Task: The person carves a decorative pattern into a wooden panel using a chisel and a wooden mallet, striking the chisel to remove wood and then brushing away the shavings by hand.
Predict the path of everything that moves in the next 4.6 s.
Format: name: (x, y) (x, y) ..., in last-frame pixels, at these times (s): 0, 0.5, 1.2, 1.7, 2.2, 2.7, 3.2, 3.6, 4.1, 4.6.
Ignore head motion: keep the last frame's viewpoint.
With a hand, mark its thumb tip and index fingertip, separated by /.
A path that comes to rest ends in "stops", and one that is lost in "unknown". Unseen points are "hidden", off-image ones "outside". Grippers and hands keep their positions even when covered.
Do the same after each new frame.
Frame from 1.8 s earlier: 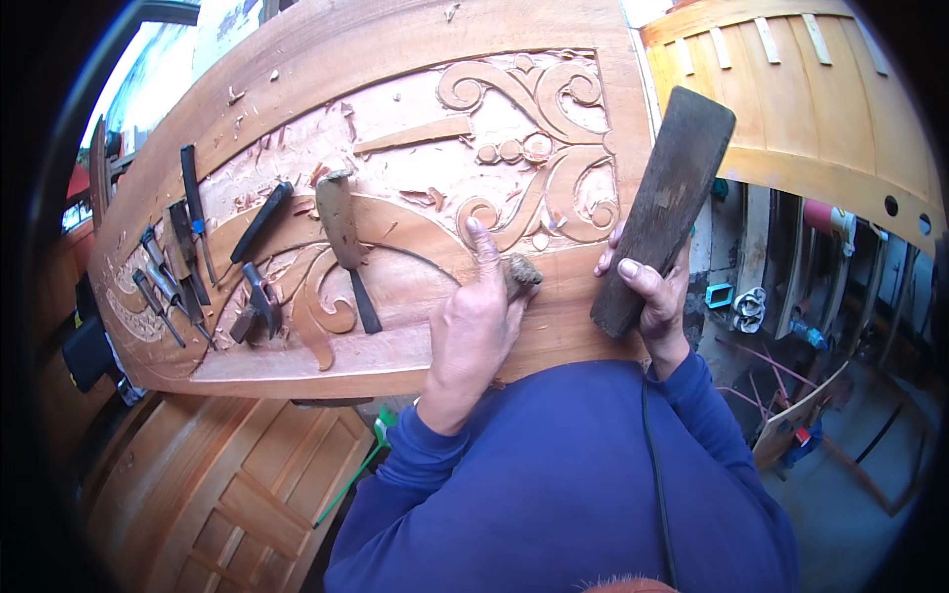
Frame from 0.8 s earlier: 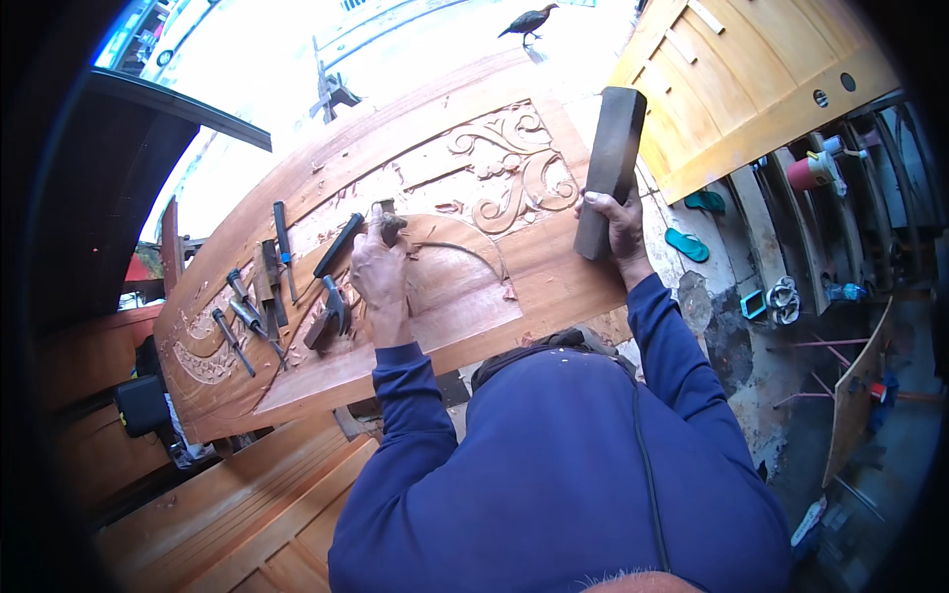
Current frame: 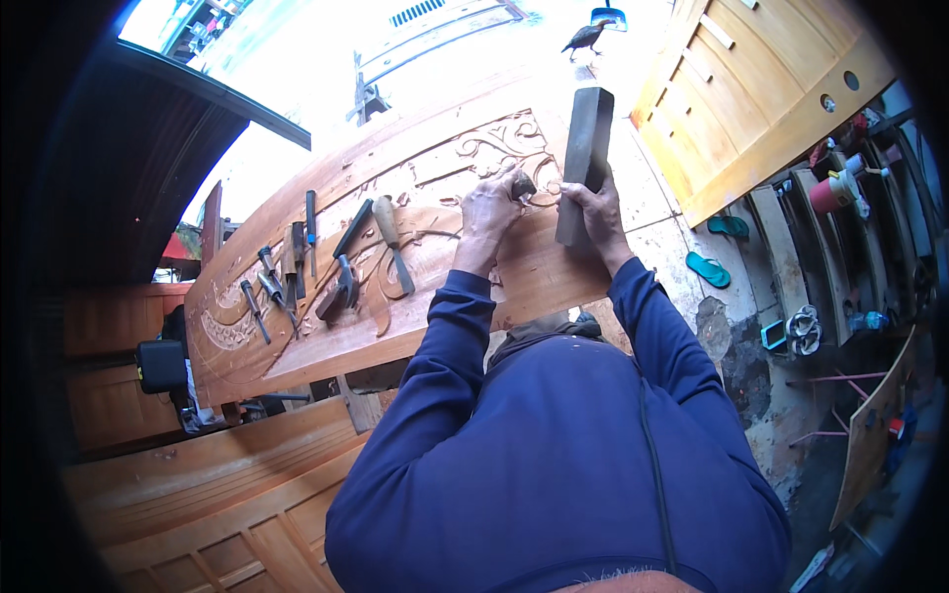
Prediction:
wooden-handled chisel with blue-marked blade: (515, 190) (509, 175) (507, 192) (578, 173) (560, 158) (551, 163) (549, 160) (548, 157) stops
dark wooden block mallet: (584, 165) (585, 164) (588, 166) (656, 184) (684, 218) (676, 202) (668, 183) (653, 158) (622, 145) (644, 118)
left hand: (519, 191)/(522, 168) (521, 179)/(514, 164) (522, 188)/(512, 181) (605, 165)/(589, 147) (599, 150)/(585, 134) (585, 144)/(575, 146) (581, 136)/(573, 142) (586, 133)/(573, 135) (578, 135)/(570, 139) (576, 132)/(566, 133)
right hand: (570, 186)/(584, 163) (569, 187)/(581, 164) (572, 189)/(582, 167) (638, 215)/(650, 190) (671, 241)/(683, 224) (661, 226)/(675, 206) (654, 204)/(669, 186) (632, 176)/(656, 154) (619, 183)/(633, 137) (622, 151)/(645, 116)

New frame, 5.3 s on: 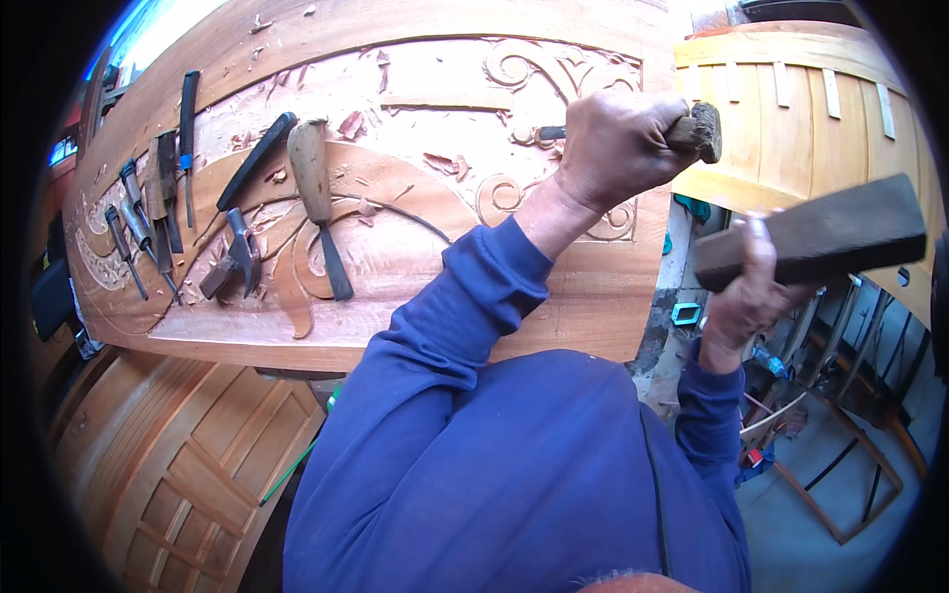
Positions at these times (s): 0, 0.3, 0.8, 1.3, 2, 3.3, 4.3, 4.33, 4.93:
wooden-handled chisel with blue-marked blade: (626, 132) (626, 129) (508, 255) (411, 146) (446, 131) (457, 126) (482, 111) (475, 115) (482, 106)
dark wooden block mallet: (808, 237) (805, 213) (764, 215) (749, 239) (743, 211) (679, 108) (375, 91) (334, 86) (506, 40)
left hand: (706, 146)/(684, 126) (703, 148)/(673, 122) (549, 199)/(503, 192) (411, 127)/(381, 109) (454, 116)/(407, 106) (467, 116)/(415, 106) (491, 110)/(437, 93) (498, 108)/(443, 91) (515, 107)/(460, 75)
right hand: (734, 224)/(787, 202) (720, 217)/(783, 181) (707, 252)/(771, 226) (691, 273)/(750, 241) (681, 260)/(743, 217) (580, 190)/(642, 16) (398, 36)/(313, 63) (419, 27)/(328, 52) (551, 2)/outside

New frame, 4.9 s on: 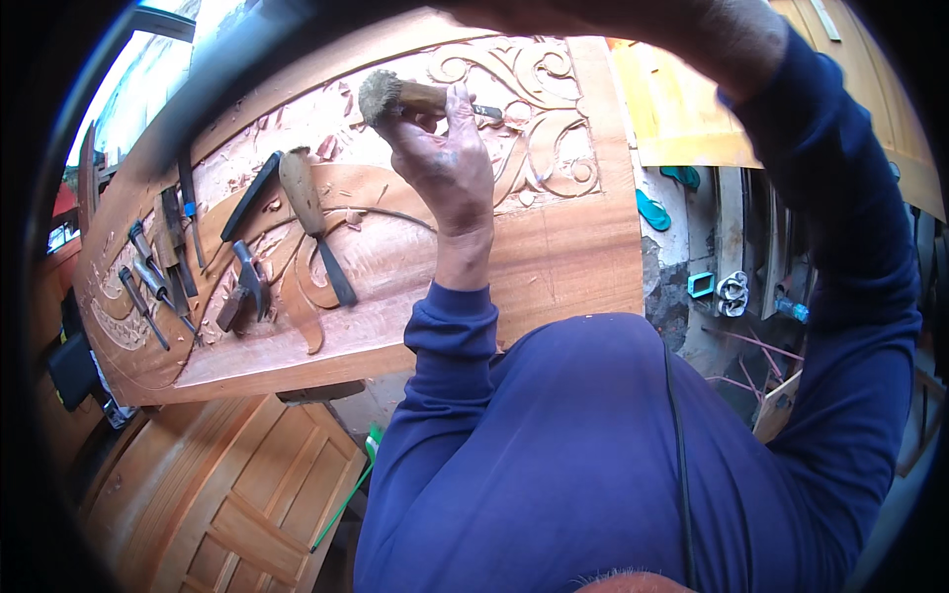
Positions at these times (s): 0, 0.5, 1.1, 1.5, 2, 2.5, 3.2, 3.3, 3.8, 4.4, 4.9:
wooden-handled chisel with blue-marked blade: (430, 101) (518, 150) (456, 56) (470, 56) (467, 60) (475, 58) (482, 55) (481, 55) (481, 43) (434, 57) (454, 59)
dark wooden block mallet: (418, 33) (523, 3) (676, 130) (669, 100) (628, 49) (645, 38) (668, 25) (671, 23) (649, 23) (660, 32) (654, 20)
left hand: (459, 95)/(405, 80) (575, 165)/(511, 103) outside outside/(472, 5) outside outside outside outside (510, 7)/outside outside/(412, 8) outside/(438, 9)
right hand: outside/(340, 20) (636, 12)/outside (652, 194)/(686, 137) (648, 167)/(681, 108) outside (597, 4)/outside outside outside (630, 2)/outside (621, 41)/outside (601, 13)/outside

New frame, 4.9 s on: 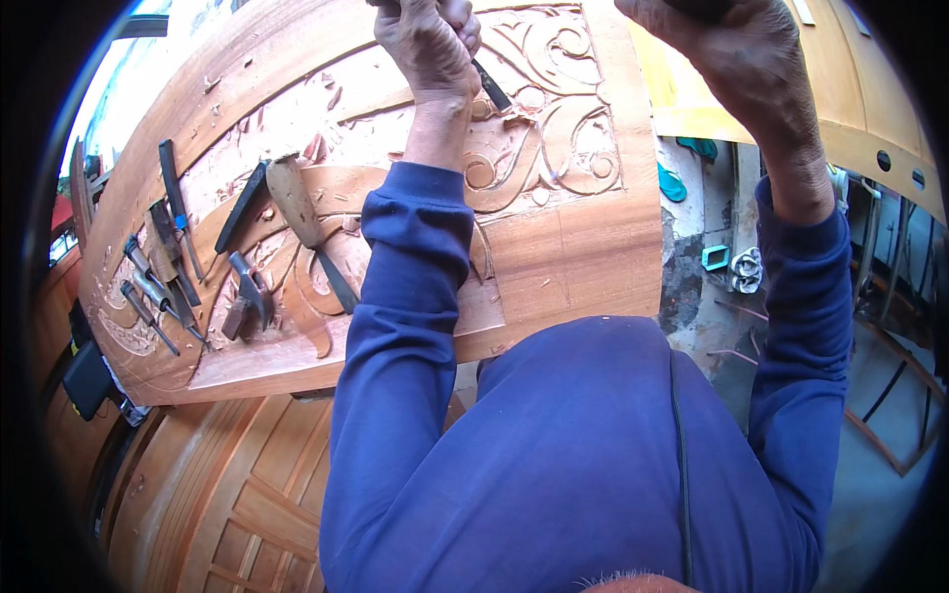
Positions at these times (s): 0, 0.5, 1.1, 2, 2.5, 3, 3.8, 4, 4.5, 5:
wooden-handled chisel with blue-marked blade: (448, 43) (462, 38) (478, 51) (436, 51) (459, 44) (450, 62) (513, 45) (512, 51) (515, 56) (509, 76)
dark wooden block mallet: (697, 7) outside (514, 1) outside outside outside (724, 70) (720, 69) (712, 77) (706, 85)
left hand: outside outside (496, 8)/(477, 5) outside outside/(457, 16) (486, 2)/(471, 49) outside outside outside outside

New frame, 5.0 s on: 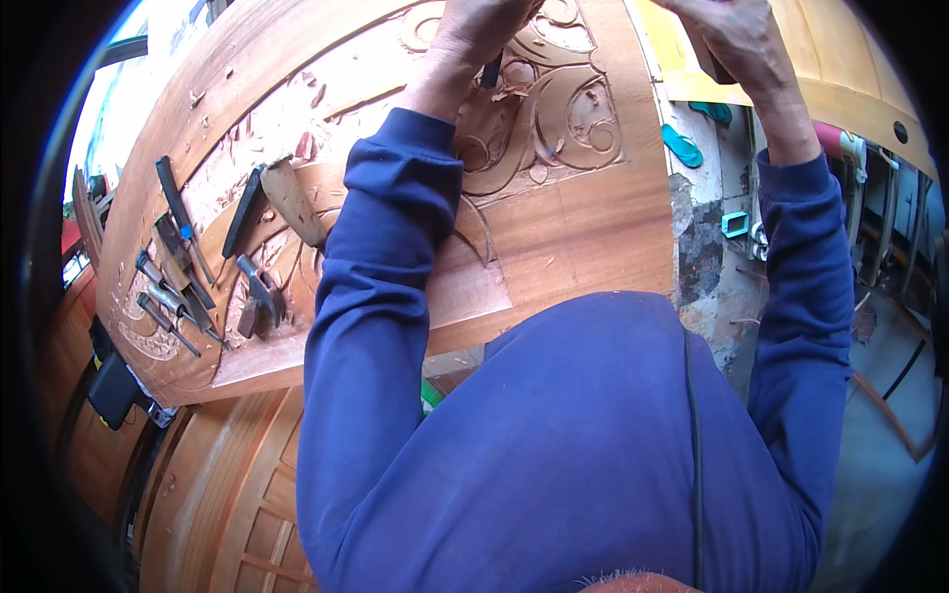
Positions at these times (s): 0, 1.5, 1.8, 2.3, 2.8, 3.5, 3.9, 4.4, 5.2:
wooden-handled chisel with blue-marked blade: (495, 52) (425, 44) (465, 29) (473, 34) (453, 18) (509, 132) (521, 143) (591, 226) (518, 192)
dark wooden block mallet: (707, 47) (760, 36) (750, 35) (749, 2) outside (769, 277) (751, 281) (720, 269) (708, 299)
left hand: outside outside/(453, 19) outside outside outside/(478, 1) (542, 147)/(505, 83) (554, 159)/(515, 118) (620, 228)/(649, 186) (600, 195)/(581, 157)
right hand: outside (729, 54)/outside (718, 62)/outside unknown

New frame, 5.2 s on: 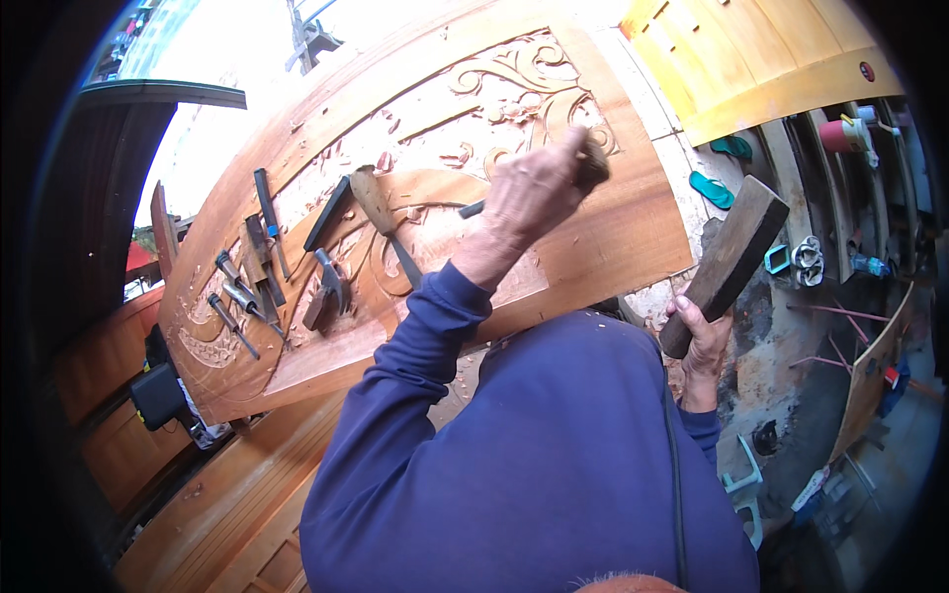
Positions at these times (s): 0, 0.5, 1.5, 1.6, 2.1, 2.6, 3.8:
wooden-handled chisel with blue-marked blade: (541, 182) (562, 175) (550, 173) (551, 174) (551, 173) (549, 168) (545, 112)
dark wooden block mallet: (727, 264) (720, 234) (630, 310) (633, 305) (601, 276) (592, 240) (684, 145)
left hand: (604, 177)/(583, 150) (591, 211)/(599, 201) (569, 212)/(568, 204) (569, 215)/(570, 206) (563, 212)/(582, 200) (564, 213)/(583, 197) (582, 121)/(563, 118)
right hand: (687, 299)/(689, 289) (664, 283)/(697, 257) (642, 249)/(673, 232) (644, 244)/(673, 227) (635, 235)/(642, 210) (636, 215)/(636, 196) (664, 178)/(677, 140)

